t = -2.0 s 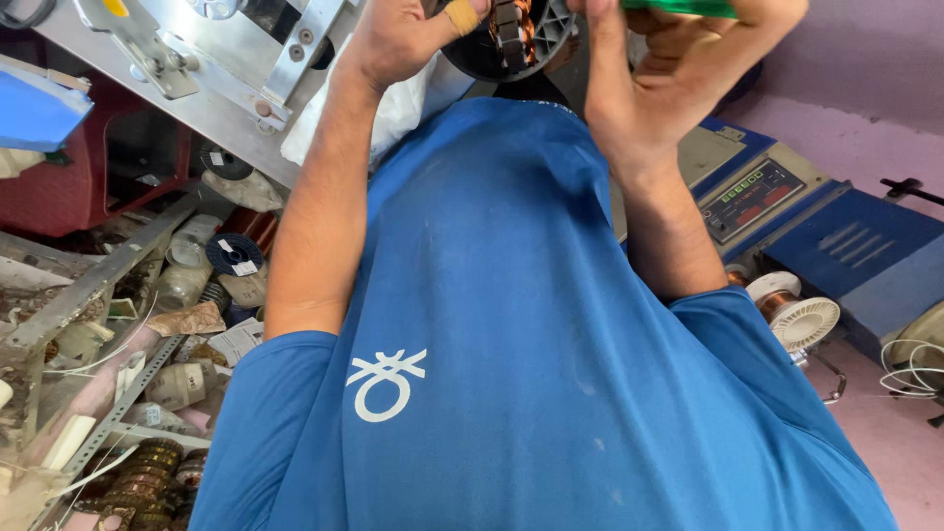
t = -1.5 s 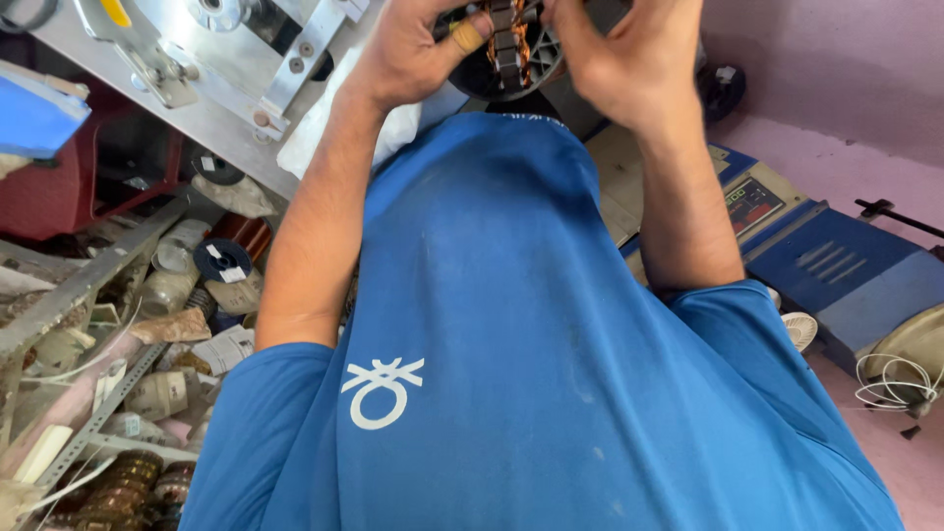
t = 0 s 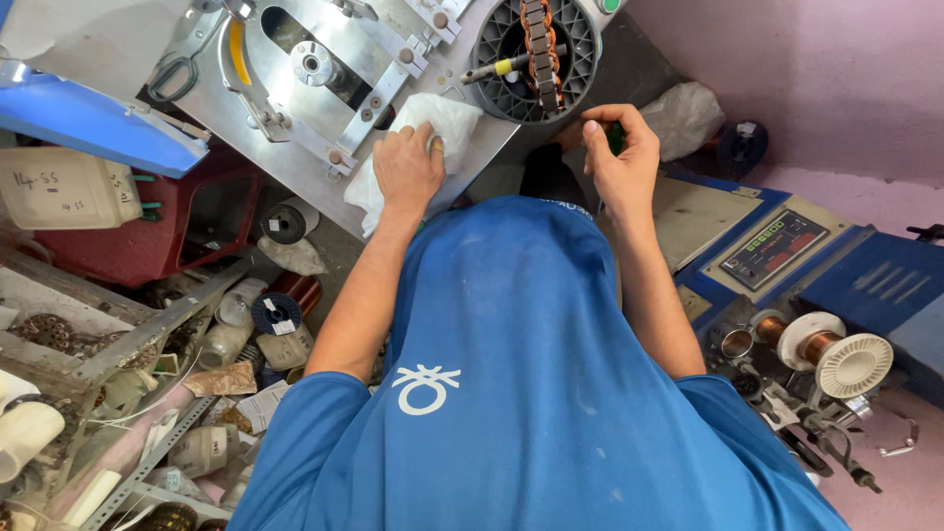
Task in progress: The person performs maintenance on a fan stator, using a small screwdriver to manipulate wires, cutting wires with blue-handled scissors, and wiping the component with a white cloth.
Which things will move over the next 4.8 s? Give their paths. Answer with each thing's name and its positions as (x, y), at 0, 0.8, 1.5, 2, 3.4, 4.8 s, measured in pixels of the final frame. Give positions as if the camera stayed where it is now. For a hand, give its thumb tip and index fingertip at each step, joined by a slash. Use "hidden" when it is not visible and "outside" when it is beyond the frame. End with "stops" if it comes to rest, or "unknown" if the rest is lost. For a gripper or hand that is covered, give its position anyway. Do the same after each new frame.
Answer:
copper-wound fan stator: (541, 53) (541, 53) (541, 53) (541, 53) (552, 76) (548, 70)
green-handled screwdriver: (612, 136) (655, 107) (654, 106) (652, 104) (598, 46) (666, 48)
small white insulation piece: hidden hidden (631, 88) (619, 107) hidden hidden
left hand: (439, 138)/(432, 130) (426, 148)/(422, 147) (616, 95)/(619, 79) (610, 115)/(611, 96) (541, 74)/(565, 37) (570, 121)/outside
right hand: (587, 121)/(585, 117) (620, 101)/(615, 94) (637, 97)/(645, 74) (627, 110)/(633, 96) (569, 79)/(575, 57) (645, 48)/(715, 12)

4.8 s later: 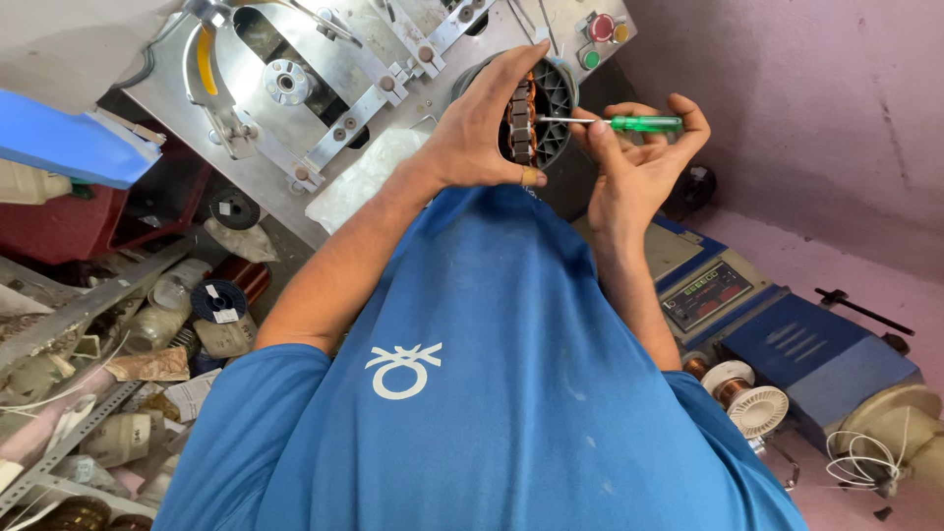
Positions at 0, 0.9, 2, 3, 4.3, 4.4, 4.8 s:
copper-wound fan stator: (521, 118) (526, 121) (526, 123) (527, 118) (535, 104) stops
green-handled screwdriver: (625, 124) (628, 156) (586, 164) (580, 99) (642, 167) stops
left hand: (534, 173)/(537, 45) (541, 151)/(563, 60) (547, 158)/(548, 65) (543, 153)/(543, 51) (447, 172)/(439, 154) (446, 170)/(436, 161) (436, 163)/(428, 162)
right hand: (607, 121)/(670, 99) (594, 147)/(666, 153) (560, 146)/(608, 177) (564, 103)/(587, 88) (627, 145)/(654, 125) stops

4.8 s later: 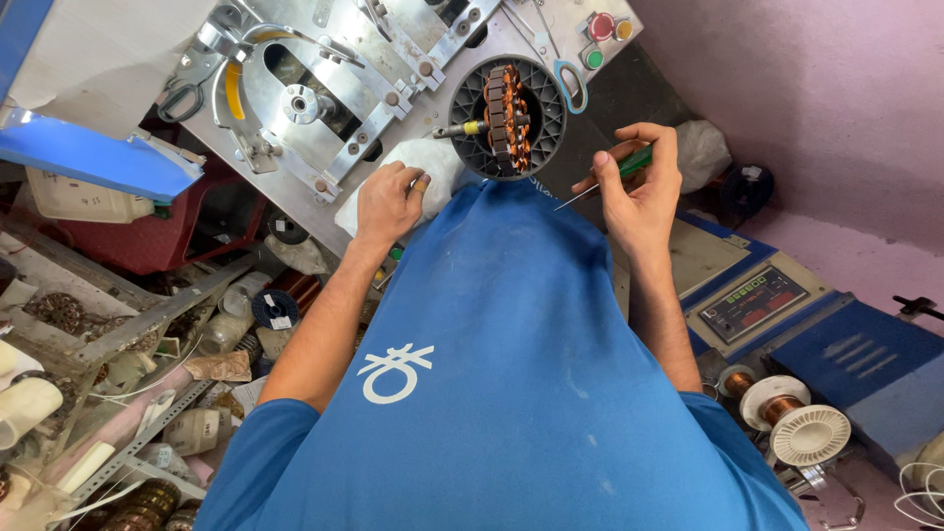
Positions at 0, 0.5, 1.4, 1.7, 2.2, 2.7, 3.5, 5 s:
copper-wound fan stator: (506, 119) (506, 119) (506, 119) (506, 119) (493, 134) (491, 132) stops
green-handled screwdriver: (618, 173) (530, 195) (529, 198) hidden hidden hidden (557, 104) (571, 142)
small white insulation piece: hidden (479, 191) (502, 159) (509, 148) (495, 137) (490, 136) (504, 131) hidden
left hand: (427, 180)/(420, 179) (471, 200)/(470, 184) (492, 184)/(490, 175) (484, 160)/(482, 140) (473, 149)/(499, 111) (476, 147)/(493, 110) (476, 147)/(493, 107) (513, 176)/(476, 61)
right hand: (599, 151)/(620, 132) (491, 198)/(494, 187) (514, 184)/(508, 178) (519, 153)/(520, 143) (502, 143)/(504, 133) (495, 143)/(491, 134) (508, 132)/(512, 117) (545, 144)/(614, 113)

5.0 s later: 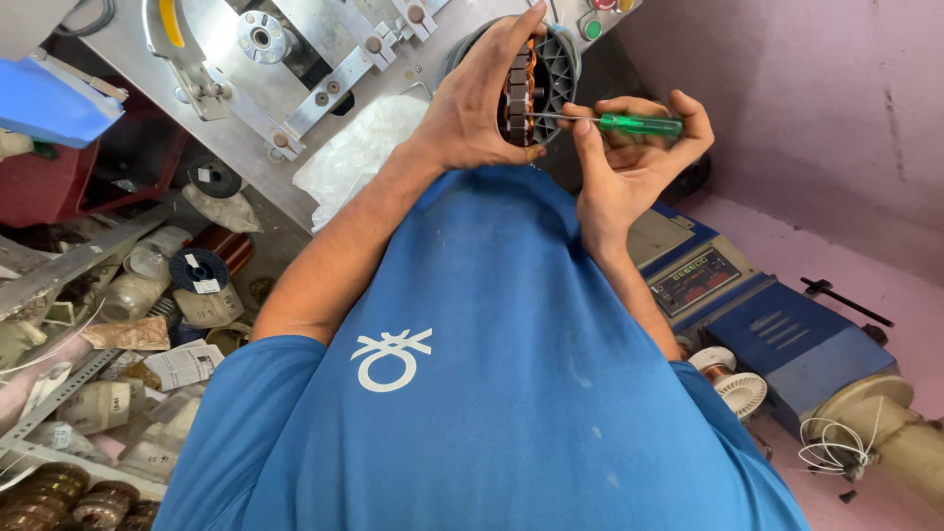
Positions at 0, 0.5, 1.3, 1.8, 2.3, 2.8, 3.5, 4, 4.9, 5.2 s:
copper-wound fan stator: (521, 94) (568, 91) (562, 86) (531, 90) (526, 99) (527, 98) (536, 98) (531, 89) (519, 71) (503, 64)
green-handled screwdriver: (617, 122) (632, 154) (628, 153) (634, 144) (585, 136) (610, 76) (641, 73) (600, 52) (565, 147) (614, 154)
left hand: (539, 151)/(532, 18) (578, 148)/(597, 19) (575, 140)/(596, 28) (557, 140)/(555, 16) (559, 132)/(551, 29) (559, 158)/(539, 16) (559, 149)/(553, 8) (559, 132)/outside (558, 138)/outside (442, 140)/(435, 136)
right hand: (587, 121)/(669, 97) (604, 133)/(674, 153) (605, 130)/(666, 159) (596, 127)/(684, 144) (563, 118)/(611, 146) (586, 70)/(638, 48) (602, 72)/(673, 44) (576, 56)/(630, 16) (576, 85)/(559, 95) (626, 97)/(608, 98)

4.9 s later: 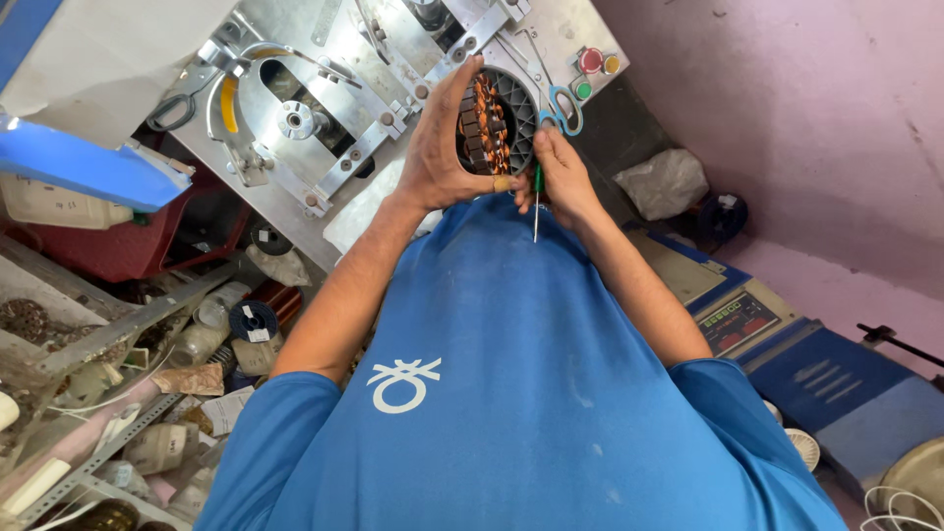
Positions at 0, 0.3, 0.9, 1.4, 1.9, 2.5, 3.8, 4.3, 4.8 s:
copper-wound fan stator: (484, 127) (478, 122) (478, 122) (478, 122) (478, 122) (457, 131) (454, 138) (456, 140) (442, 125)
green-handled screwdriver: (538, 189) (584, 193) (557, 198) (459, 228) (449, 227) (457, 171) (465, 116) (458, 105) (515, 109)
small white insulation piece: hidden hidden hidden (424, 222) (418, 214) (424, 140) (425, 142) hidden hidden
left hand: (515, 182)/(463, 67) (424, 188)/(418, 185) (422, 195)/(417, 193) (416, 226)/(414, 216) (414, 213)/(407, 206) (398, 143)/(390, 103) (410, 157)/(409, 115) (422, 161)/(416, 106) (404, 147)/(408, 94)
right hand: (542, 135)/(529, 144) (588, 142)/(574, 144) (539, 186)/(532, 186) (433, 231)/(433, 213) (433, 212)/(426, 207) (431, 147)/(431, 140) (430, 144)/(429, 131) (421, 143)/(428, 127) (501, 106)/(529, 58)

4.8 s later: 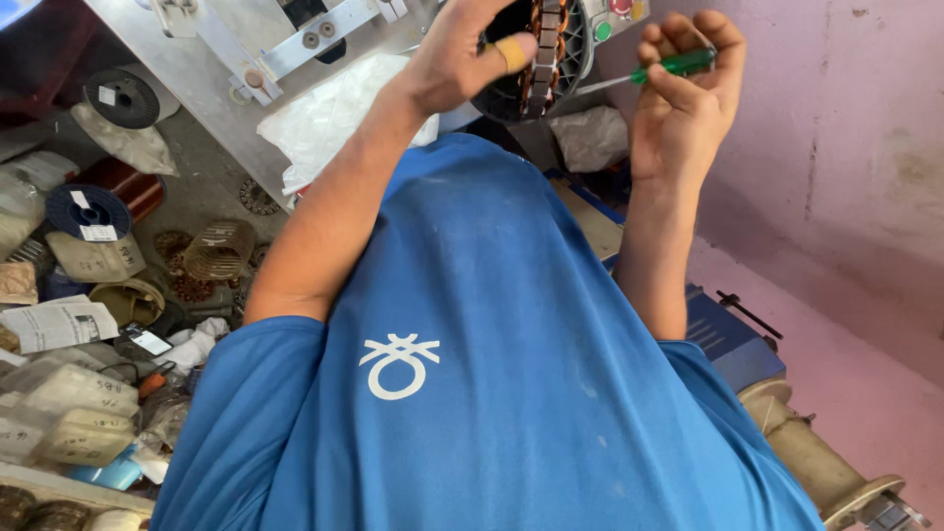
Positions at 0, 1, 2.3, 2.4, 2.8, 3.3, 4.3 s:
copper-wound fan stator: (544, 56) (532, 72) (539, 72) (538, 71) (544, 49) stops
green-handled screwdriver: (661, 69) (626, 117) (639, 71) (614, 86) (703, 105) (676, 127) hidden
left hand: (528, 76)/(552, 7) (533, 73)/(546, 41) (546, 67)/outside (547, 67)/outside (426, 115)/(424, 108) (438, 123)/(449, 117) (566, 143)/(575, 129)
right hand: (652, 62)/(700, 15) (596, 98)/(647, 130) (607, 68)/(657, 57) (601, 80)/(655, 76) (672, 88)/(751, 89) (644, 116)/(721, 102) (591, 163)/(595, 151)

